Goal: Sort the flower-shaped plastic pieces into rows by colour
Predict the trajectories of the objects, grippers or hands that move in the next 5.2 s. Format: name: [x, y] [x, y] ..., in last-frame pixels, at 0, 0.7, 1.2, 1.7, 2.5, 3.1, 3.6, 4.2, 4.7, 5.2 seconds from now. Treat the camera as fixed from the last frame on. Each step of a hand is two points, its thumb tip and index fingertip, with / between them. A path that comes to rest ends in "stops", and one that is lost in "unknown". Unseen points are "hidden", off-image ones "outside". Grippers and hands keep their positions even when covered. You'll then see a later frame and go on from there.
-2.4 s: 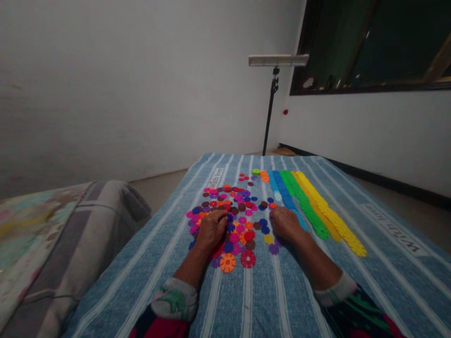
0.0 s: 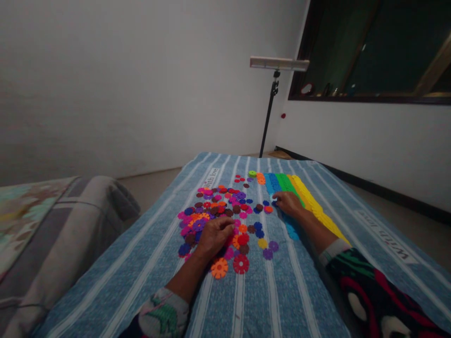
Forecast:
right hand: [277, 203]/[272, 199] [283, 197]/[277, 195] [278, 204]/[278, 203] [273, 204]/[269, 201] [267, 203]/[267, 205] [263, 200]/[266, 199] [273, 200]/[275, 202] [260, 210]/[257, 210] [260, 210]/[259, 212] [264, 203]/[261, 205]

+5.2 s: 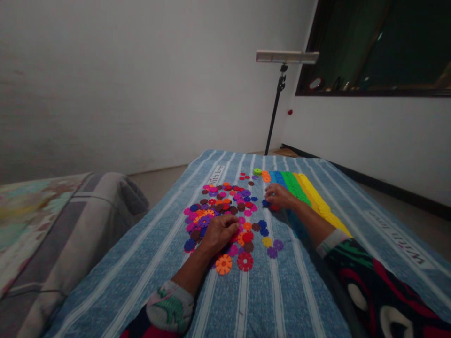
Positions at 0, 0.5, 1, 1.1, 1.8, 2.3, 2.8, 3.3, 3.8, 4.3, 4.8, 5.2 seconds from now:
dark blue flower piece: [266, 204] [279, 202] stops
right hand: [268, 200]/[266, 202] [280, 199]/[281, 203] [282, 200]/[284, 204] [282, 201]/[284, 204] [281, 202]/[282, 204] [283, 198]/[278, 197] [261, 225]/[262, 228] [263, 222]/[264, 229] [264, 225]/[265, 232] [262, 235]/[267, 232] [262, 236]/[266, 235] [265, 233]/[265, 234]

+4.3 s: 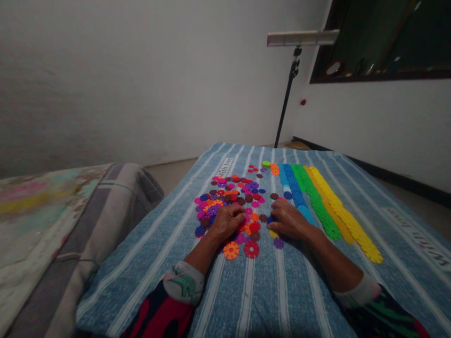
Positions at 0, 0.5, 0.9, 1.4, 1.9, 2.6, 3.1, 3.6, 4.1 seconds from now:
dark blue flower piece: [271, 221] [270, 222] [270, 221] [293, 197] [290, 196] stops
dark blue flower piece: [271, 222] [270, 223] [270, 222] [294, 198] [291, 197] stops
right hand: [268, 225]/[273, 223] [268, 226]/[272, 225] [271, 223]/[271, 224] [293, 196]/[294, 200] [292, 195]/[291, 198] [291, 195]/[291, 197] [294, 197]/[289, 194] [290, 200]/[288, 197] [291, 200]/[287, 196]

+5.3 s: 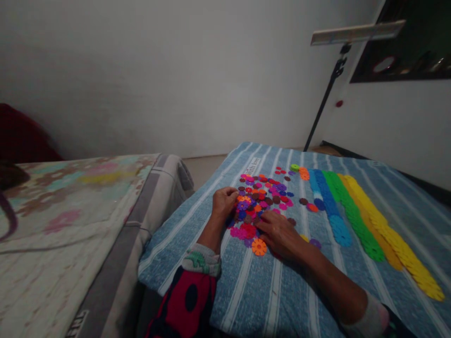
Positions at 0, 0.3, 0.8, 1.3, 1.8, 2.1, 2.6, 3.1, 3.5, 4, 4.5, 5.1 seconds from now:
dark blue flower piece: [259, 231] [261, 231] [322, 204] [320, 205] [321, 207] [321, 210] [321, 210] [321, 210] hidden hidden hidden hidden
dark blue flower piece: [242, 215] [242, 215] [242, 215] [242, 215] [242, 215] [242, 215] [242, 220] [251, 214] [305, 202] [320, 206] [315, 205] [311, 201]
right hand: [261, 235]/[256, 231] [261, 231]/[258, 232] [326, 199]/[322, 202] [324, 203]/[320, 207] [308, 205]/[303, 203] [268, 220]/[269, 225] [242, 220]/[244, 220] [252, 209]/[250, 213] [309, 199]/[307, 205] [324, 204]/[323, 209] [314, 206]/[313, 208] [306, 207]/[306, 206]

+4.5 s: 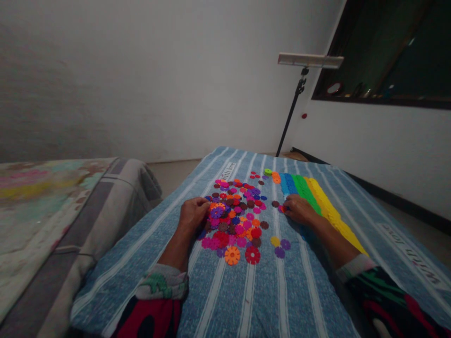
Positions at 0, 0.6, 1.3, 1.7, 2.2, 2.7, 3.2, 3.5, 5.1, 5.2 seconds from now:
dark blue flower piece: [286, 209] [283, 206] [289, 212] [293, 217] stops
dark blue flower piece: hidden hidden hidden [201, 238] [201, 238] [202, 236] hidden hidden [200, 227] [201, 226]
left hand: [209, 204]/[210, 206] [210, 204]/[211, 207] [210, 205]/[211, 208] [199, 214]/[200, 219] [207, 217]/[206, 222] [210, 227]/[207, 226] [210, 230]/[209, 227] [209, 230]/[211, 227] [198, 233]/[198, 231] [197, 232]/[197, 230]
right hand: [286, 210]/[285, 212] [279, 211]/[279, 210] [273, 210]/[273, 212] [246, 226]/[248, 230] [208, 237]/[208, 235] [220, 229]/[221, 233] [223, 222]/[223, 225] [242, 205]/[246, 199] unknown

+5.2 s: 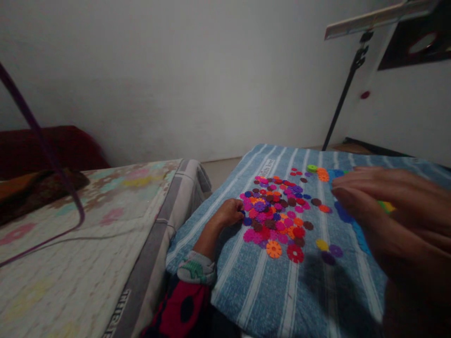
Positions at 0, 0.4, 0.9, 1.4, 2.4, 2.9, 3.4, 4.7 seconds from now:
dark blue flower piece: [243, 213] [250, 210] [276, 211] [346, 211] [341, 211] [340, 209] [332, 212] [344, 214]
left hand: [241, 218]/[241, 216] [251, 217]/[253, 213] [276, 212]/[275, 197] [247, 216]/[247, 215] [242, 221]/[240, 222] [242, 221]/[242, 223] [245, 224]/[247, 223] [250, 222]/[247, 219]

